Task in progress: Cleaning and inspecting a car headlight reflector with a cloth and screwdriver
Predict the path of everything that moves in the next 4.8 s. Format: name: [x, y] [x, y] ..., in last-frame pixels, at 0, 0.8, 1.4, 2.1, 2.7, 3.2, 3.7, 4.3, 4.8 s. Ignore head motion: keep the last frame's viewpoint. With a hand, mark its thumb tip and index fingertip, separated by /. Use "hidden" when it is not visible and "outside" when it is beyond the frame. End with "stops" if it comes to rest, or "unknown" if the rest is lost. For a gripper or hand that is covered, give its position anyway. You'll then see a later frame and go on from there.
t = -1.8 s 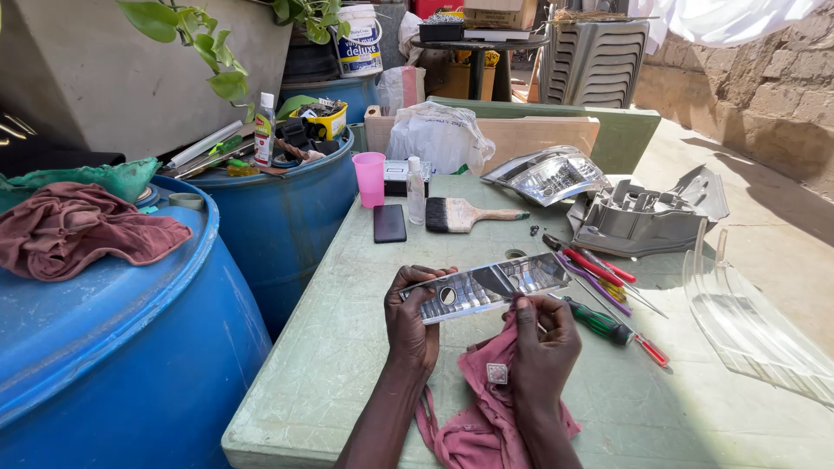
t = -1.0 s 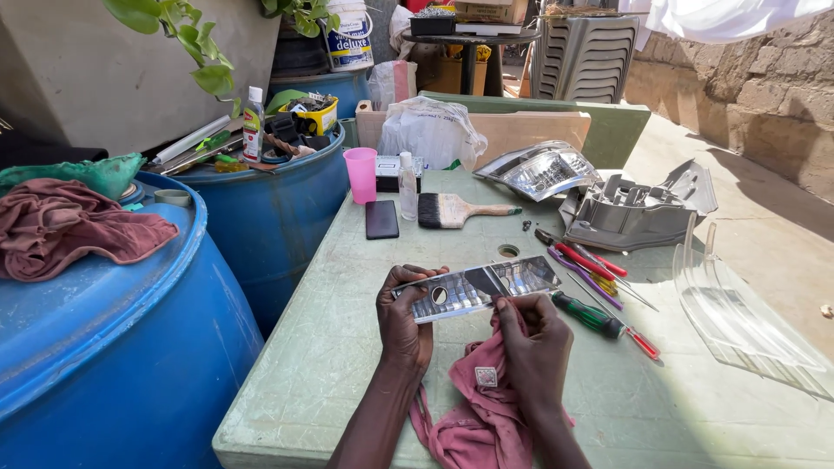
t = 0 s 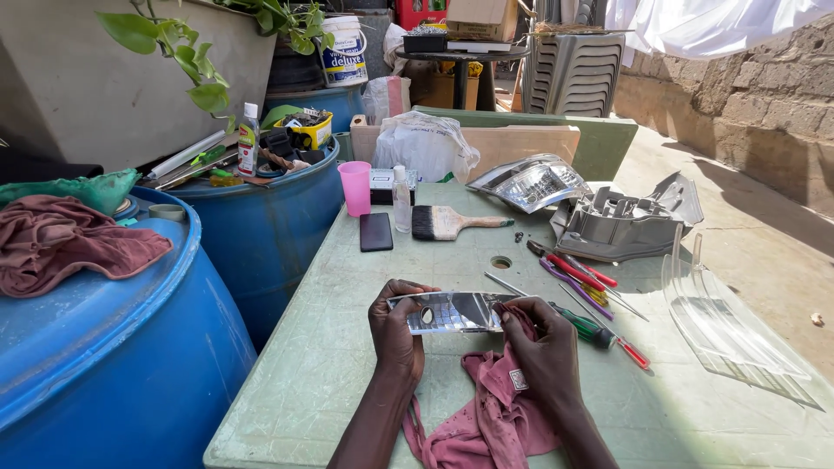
small narrow chrome reflector: [456, 313] [456, 279] [468, 272] [462, 268] [467, 270] [465, 270] [459, 270] [416, 287] [413, 291]
pink cloth with label: [489, 414] [494, 412] [493, 422] [491, 404] [483, 419] [473, 423] [475, 424] [493, 418] [489, 421]
left hand: [422, 307]/[418, 299] [441, 252]/[435, 240] [461, 250]/[458, 250] [452, 259]/[449, 247] [456, 268]/[442, 249] [458, 263]/[440, 239] [449, 262]/[442, 247] [358, 258]/[408, 240] [360, 259]/[410, 238]
right hand: [505, 316]/[500, 310] [478, 280]/[480, 277] [499, 322]/[473, 309] [496, 304]/[497, 295] [482, 305]/[485, 304] [475, 329]/[475, 307] [466, 326]/[465, 321] [527, 340]/[526, 336] [513, 343]/[511, 332]

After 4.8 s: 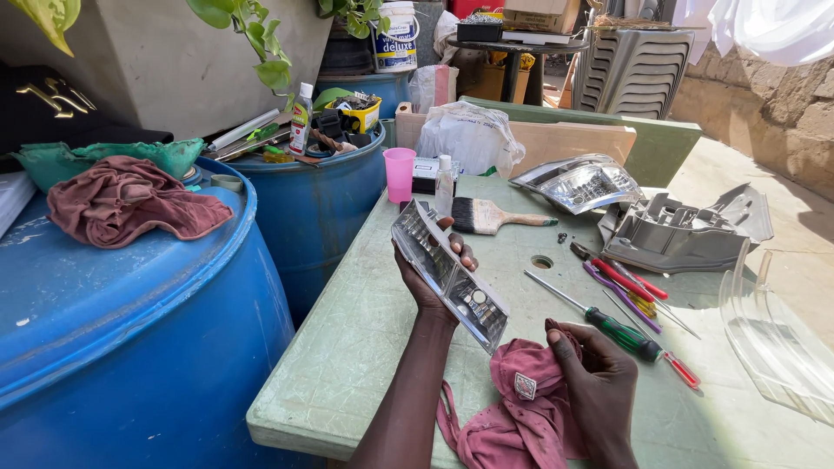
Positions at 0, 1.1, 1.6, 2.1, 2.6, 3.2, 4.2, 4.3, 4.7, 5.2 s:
small narrow chrome reflector: [450, 275] [460, 260] [507, 268] [509, 267] [494, 228] [461, 239] [785, 258] [811, 277] [812, 278] [730, 285]
pink cloth with label: [519, 410] [489, 424] [491, 428] [503, 411] [555, 378] stops
left hand: [399, 239]/[451, 221] [455, 233]/[486, 244] [446, 236]/[476, 238] [447, 239]/[480, 241] [447, 242]/[480, 251] [412, 250]/[455, 235] [525, 264]/[544, 266] [529, 268]/[547, 270] stops
right hand: [550, 335]/[549, 325] [486, 328]/[495, 338] [500, 359]/[502, 362] [504, 370]/[511, 380] [493, 376]/[499, 361] [517, 334]/[541, 286] [766, 322]/[825, 299] [785, 343]/outside [763, 349]/[814, 318] [692, 350]/[719, 309]

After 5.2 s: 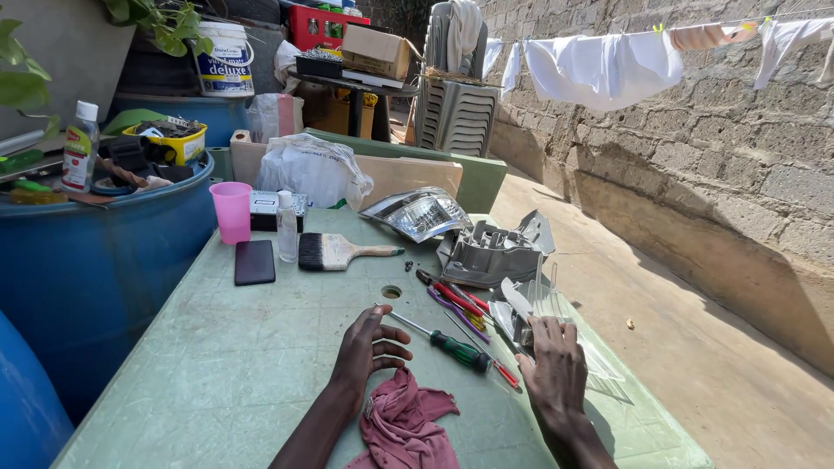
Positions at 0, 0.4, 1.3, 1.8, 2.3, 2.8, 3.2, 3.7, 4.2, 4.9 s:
small narrow chrome reflector: [516, 319] [519, 320] [514, 303] [538, 344] stops
pink cloth with label: [407, 421] [407, 421] [407, 421] [407, 421] [407, 421] [407, 421] [407, 421] [407, 421] [415, 447] outside
large curved chrome reflector: [418, 212] [418, 212] [418, 212] [418, 212] [483, 265] [467, 246] [403, 315] [318, 325] [330, 331] [354, 351]
left hand: [378, 311]/[395, 311] [383, 310]/[398, 308] [383, 313]/[398, 310] [386, 338]/[390, 324] unknown
right hand: [516, 357]/[530, 319] [526, 358]/[533, 321] [511, 327]/[509, 328] [473, 306]/[473, 278] [489, 287]/[481, 296] [497, 270]/[493, 286] [486, 324]/[487, 352] [415, 368]/[426, 387] [445, 372]/[419, 362] [400, 353]/[395, 349]

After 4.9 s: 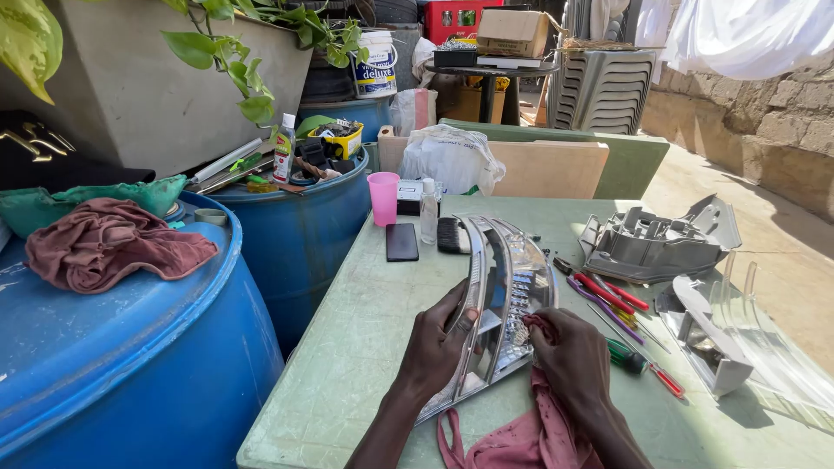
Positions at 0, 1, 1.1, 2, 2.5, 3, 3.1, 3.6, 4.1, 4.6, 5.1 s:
pink cloth with label: [534, 430] [534, 457] [530, 451] outside [517, 467] [533, 455] [539, 448] [534, 457] [537, 458] [536, 456] [562, 414]
large curved chrome reflector: [495, 306] [492, 322] [494, 317] [498, 325] [498, 323] [493, 324] [493, 323] [489, 328] [495, 326] [502, 325] [510, 320]
left hand: [476, 306]/[478, 273] [488, 320]/[488, 308] [489, 319]/[488, 306] [498, 330]/[496, 314] [497, 330]/[495, 315] [498, 330]/[494, 312] [498, 331]/[494, 311] [496, 331]/[496, 313] [498, 332]/[496, 311] [500, 331]/[495, 312] [499, 333]/[495, 318]
right hand: [531, 326]/[526, 321] [538, 357]/[531, 350] [534, 369]/[540, 363] [514, 380]/[518, 388] [507, 380]/[509, 384] [551, 361]/[552, 363] [560, 343]/[568, 345] [544, 366]/[547, 374] [552, 383]/[540, 382] [546, 367]/[543, 371] [575, 293]/[570, 290]

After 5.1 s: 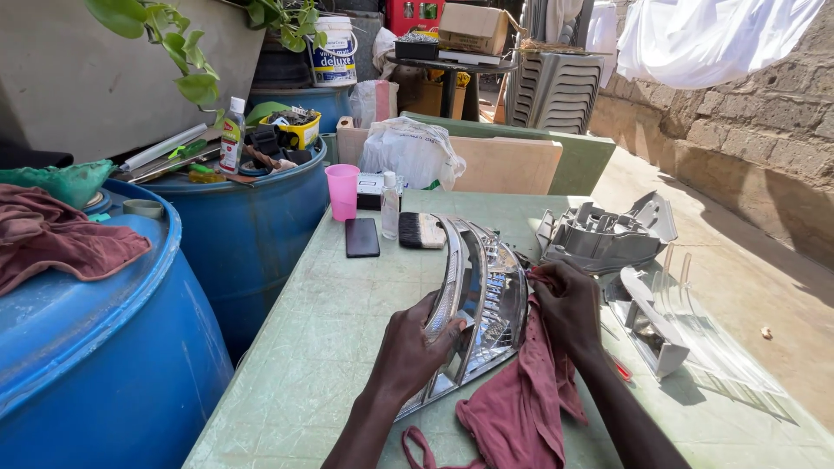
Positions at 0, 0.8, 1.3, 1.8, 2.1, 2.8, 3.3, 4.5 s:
pink cloth with label: [524, 397] [514, 425] [516, 421] [518, 414] [523, 416] [521, 403] [524, 410] [531, 409]
right hand: [535, 280]/[530, 277] [511, 332]/[498, 316] [509, 340]/[498, 315] [518, 318]/[508, 299] [529, 314]/[506, 284] [524, 308]/[518, 298] [500, 344]/[494, 313] [532, 332]/[514, 280]

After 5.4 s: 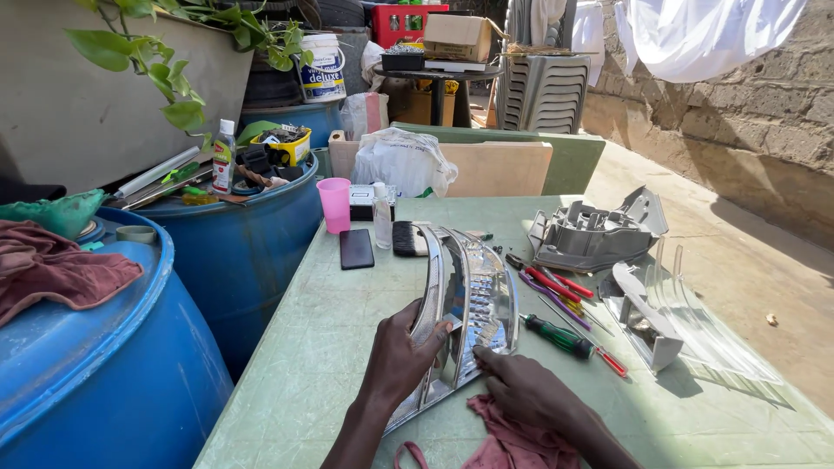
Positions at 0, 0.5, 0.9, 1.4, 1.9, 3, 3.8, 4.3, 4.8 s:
pink cloth with label: [519, 443] [513, 439] [516, 409] [481, 391] [491, 386] [476, 420] [471, 417] [494, 428] [490, 406]
large curved chrome reflector: [467, 313] [467, 313] [460, 314] [437, 261] [430, 285] [414, 315] [414, 315] [413, 316] [407, 319]
left hand: [450, 322]/[445, 317] [452, 323]/[449, 318] [444, 316]/[448, 307] [396, 309]/[410, 280] [386, 327]/[367, 312] [385, 312]/[376, 285] [387, 308]/[375, 294] [385, 302]/[375, 294] [389, 307]/[374, 301]
right hand: [488, 377]/[476, 362] [489, 363]/[468, 351] [496, 359]/[467, 325] [462, 324]/[467, 292] [469, 311]/[477, 306] [454, 370]/[408, 335] [451, 345]/[424, 307] [448, 332]/[430, 294] [445, 316]/[428, 295]

